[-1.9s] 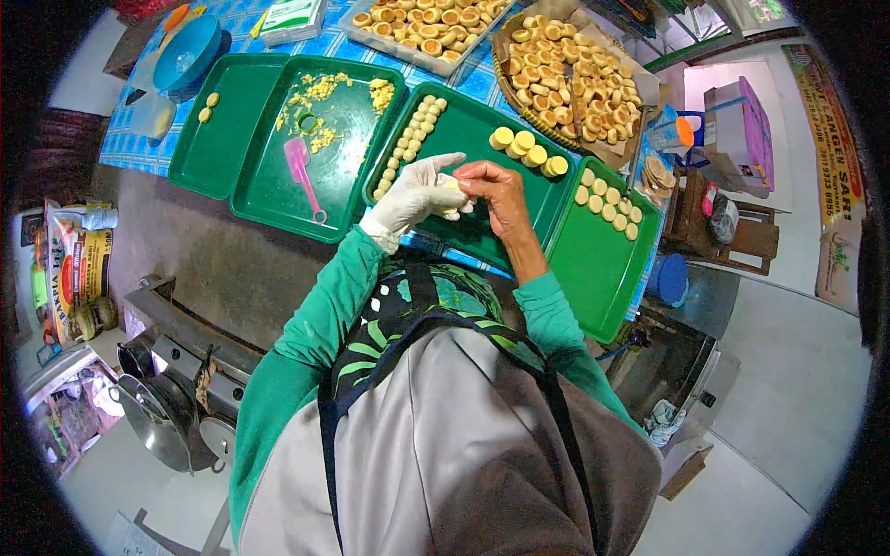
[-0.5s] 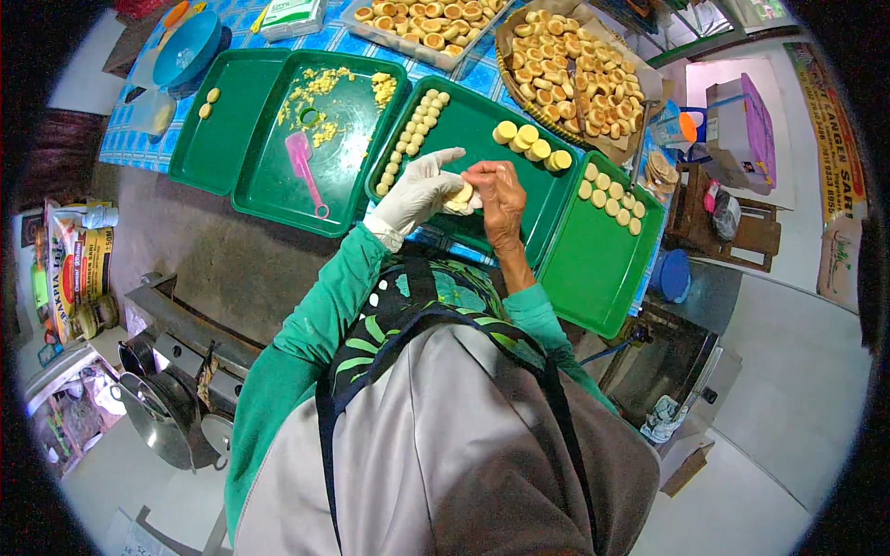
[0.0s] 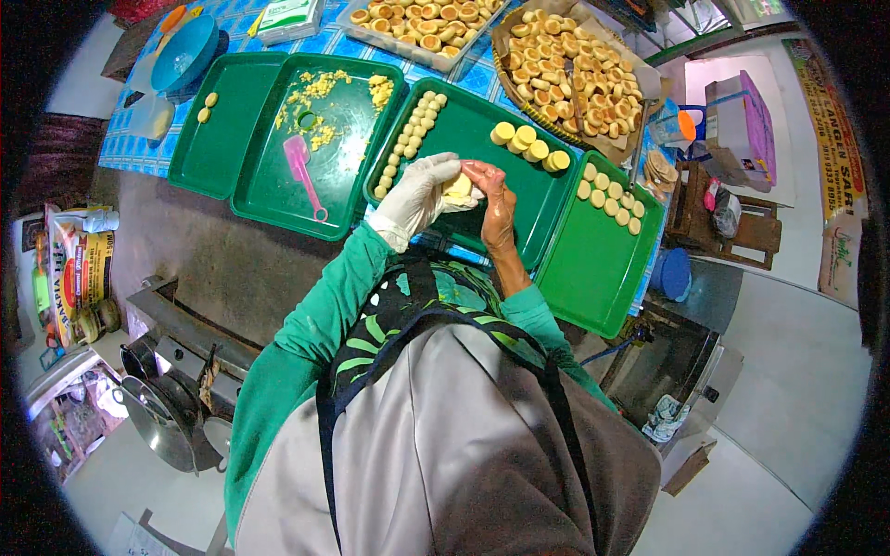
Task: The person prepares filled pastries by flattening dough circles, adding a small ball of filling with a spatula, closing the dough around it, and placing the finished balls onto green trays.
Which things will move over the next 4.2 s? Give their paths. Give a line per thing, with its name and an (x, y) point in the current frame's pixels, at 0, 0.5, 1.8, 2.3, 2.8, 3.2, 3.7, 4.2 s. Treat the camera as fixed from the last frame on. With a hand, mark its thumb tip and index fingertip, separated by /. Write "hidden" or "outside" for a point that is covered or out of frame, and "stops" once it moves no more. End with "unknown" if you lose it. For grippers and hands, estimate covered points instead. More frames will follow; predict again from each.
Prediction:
small dough scrap: hidden hidden hidden hidden hidden (475, 182) (502, 187) hidden
left hand: (455, 166)/(466, 157) (456, 167)/(472, 164) (452, 173)/(455, 168) (465, 180)/(467, 169) (467, 177)/(467, 171) (466, 181)/(466, 174) (455, 168)/(461, 160) (460, 168)/(469, 159)
right hand: (503, 172)/(460, 166) (480, 150)/(450, 153) (468, 193)/(466, 186) (472, 192)/(477, 176) (475, 189)/(474, 175) (475, 183)/(480, 183) (500, 183)/(511, 185) (496, 180)/(495, 171)

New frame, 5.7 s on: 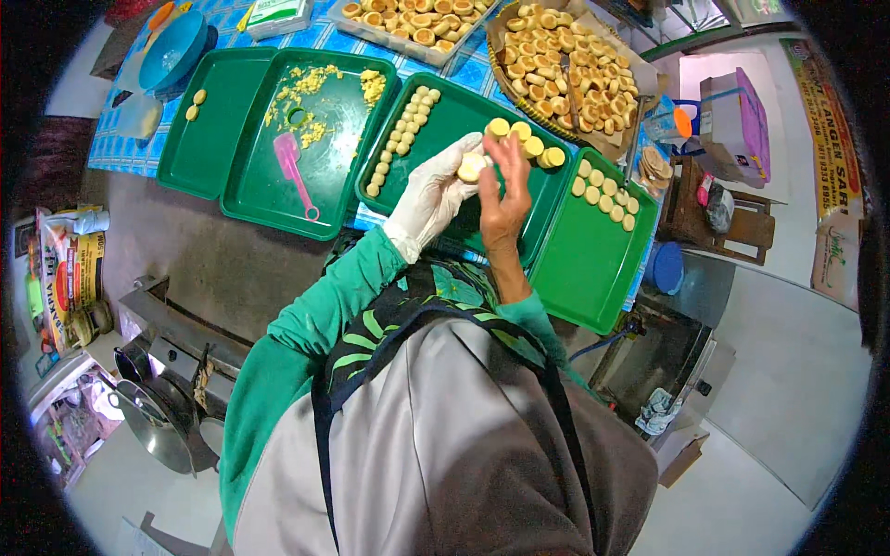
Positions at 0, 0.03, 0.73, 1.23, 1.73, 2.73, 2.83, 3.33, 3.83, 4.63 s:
left hand: (455, 148)/(477, 138) (455, 147)/(478, 138) (461, 155)/(479, 149) (451, 151)/(487, 158) (454, 159)/(482, 155) (465, 157)/(485, 146) (468, 161)/(482, 150) (479, 176)/(483, 157) (473, 165)/(477, 148) (492, 187)/(487, 162)
right hand: (503, 167)/(513, 128) (486, 173)/(503, 134) (455, 193)/(494, 146) (457, 195)/(484, 144) (463, 193)/(485, 144) (527, 161)/(520, 122) (542, 156)/(533, 123) (561, 158)/(547, 130) (487, 173)/(489, 164) (493, 185)/(493, 176)

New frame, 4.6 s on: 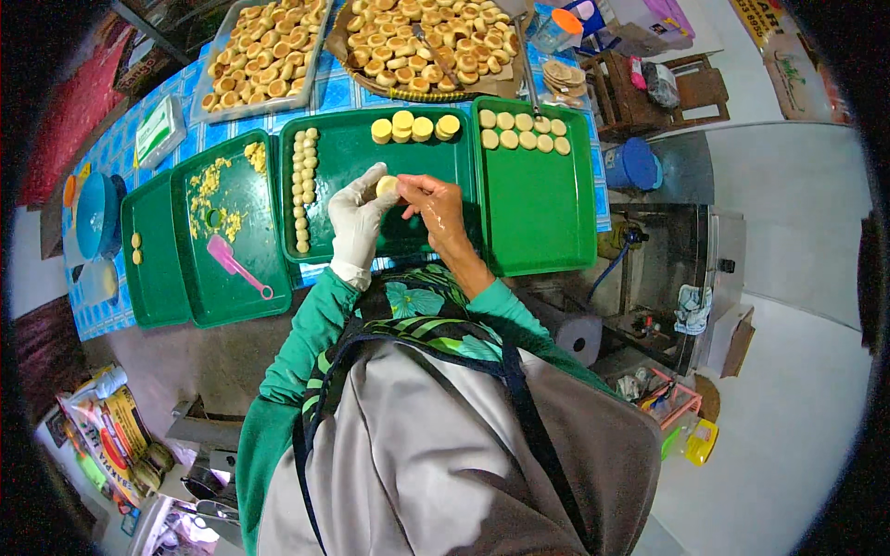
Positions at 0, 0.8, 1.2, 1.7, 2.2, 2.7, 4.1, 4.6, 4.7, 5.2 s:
round filled pastry: (388, 188) (487, 159) stops
left hand: (395, 191)/(383, 169) (354, 173)/(354, 164) (330, 180)/(336, 176) (332, 179)/(337, 175) (331, 177)/(339, 173) (331, 180)/(339, 176) (292, 195)/(301, 187) (213, 258)/(220, 243) (210, 265)/(216, 251) (202, 274)/(209, 260)
right hand: (399, 187)/(398, 178) (494, 159)/(498, 155) (492, 168)/(498, 157) (489, 171)/(490, 151) (549, 166)/(555, 160) (563, 148)/(560, 156) (559, 158)/(571, 146) (342, 205)/(333, 194) (327, 207)/(317, 198) (324, 194)/(327, 191)

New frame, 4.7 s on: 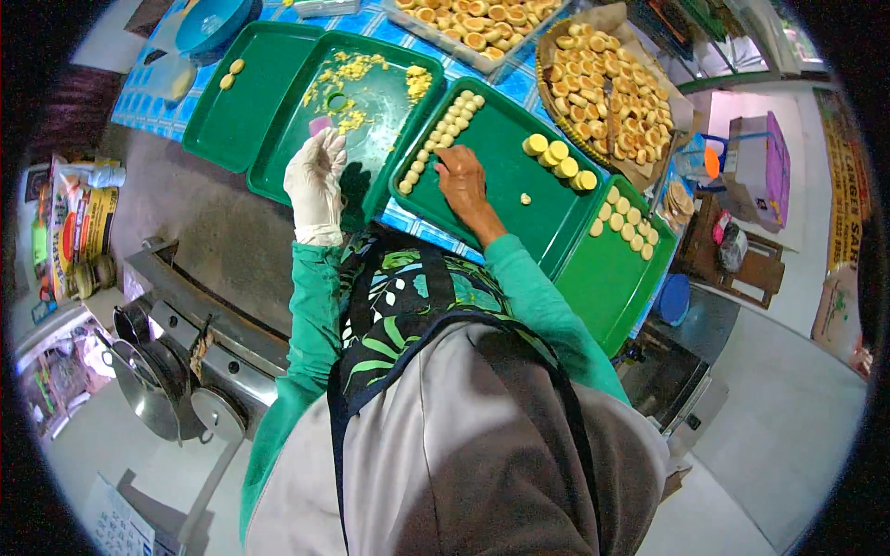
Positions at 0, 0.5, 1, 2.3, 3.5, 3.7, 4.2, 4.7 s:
pale piece of wrapper dough: (439, 150) (444, 159) (437, 161) (472, 184) (478, 183) (481, 179) (472, 179) (479, 183)
left hand: (310, 140)/(324, 132) (293, 143)/(307, 135) (314, 122)/(329, 115) (417, 191)/(433, 177) (475, 211)/(477, 169) (475, 212)/(480, 176) (478, 219)/(484, 187) (470, 201)/(476, 170)
right hand: (441, 168)/(441, 155) (451, 157)/(454, 156) (439, 173)/(438, 166) (478, 140)/(463, 114) (506, 200)/(487, 171) (503, 212)/(482, 184) (508, 210)/(489, 180) (504, 193)/(486, 168)

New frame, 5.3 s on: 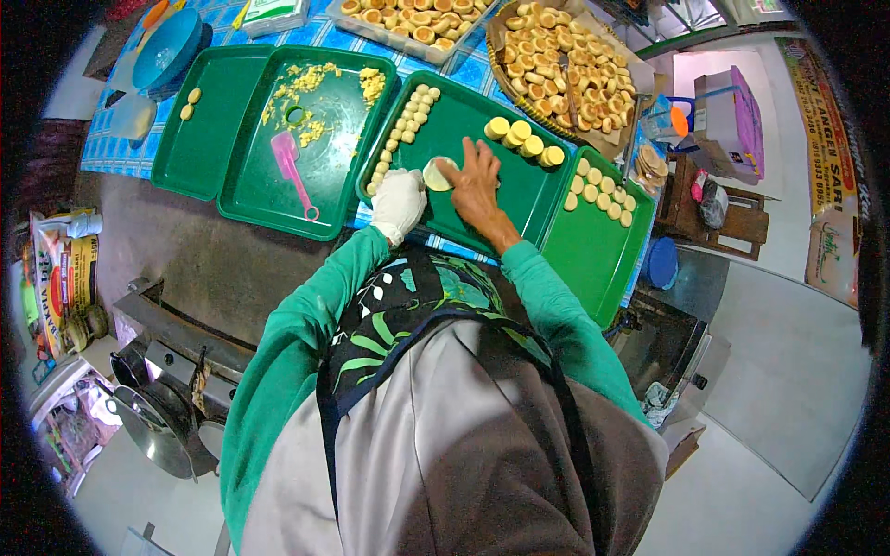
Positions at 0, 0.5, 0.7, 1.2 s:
yellow filling disc: (520, 131) (486, 148) (472, 156) (440, 174)
left hand: (420, 188)/(417, 187) (436, 178)/(422, 181) (436, 173)/(426, 178) (426, 174)/(422, 173)
right hand: (460, 174)/(441, 155) (504, 128)/(499, 115) (489, 137)/(491, 118) (443, 179)/(441, 163)

